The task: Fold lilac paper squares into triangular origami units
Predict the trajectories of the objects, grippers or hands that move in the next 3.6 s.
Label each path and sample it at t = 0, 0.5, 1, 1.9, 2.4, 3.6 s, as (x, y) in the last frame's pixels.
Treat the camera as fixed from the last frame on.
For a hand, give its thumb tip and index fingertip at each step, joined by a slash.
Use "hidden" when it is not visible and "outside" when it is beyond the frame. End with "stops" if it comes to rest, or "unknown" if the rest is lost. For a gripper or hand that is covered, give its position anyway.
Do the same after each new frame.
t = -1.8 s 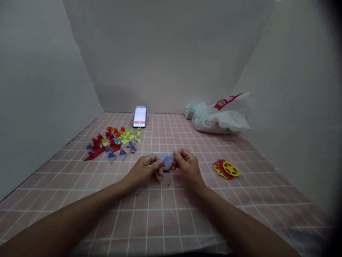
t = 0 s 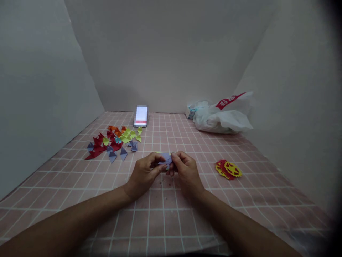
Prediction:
left hand: (166, 166)/(164, 163) (165, 164)/(164, 162) (165, 163)/(162, 164) (164, 162)/(159, 165) (164, 159)/(158, 152) (167, 162)/(162, 167)
right hand: (171, 153)/(173, 164) (171, 153)/(172, 162) (171, 154)/(171, 162) (166, 156)/(166, 162) (168, 157)/(170, 163) (168, 155)/(165, 168)

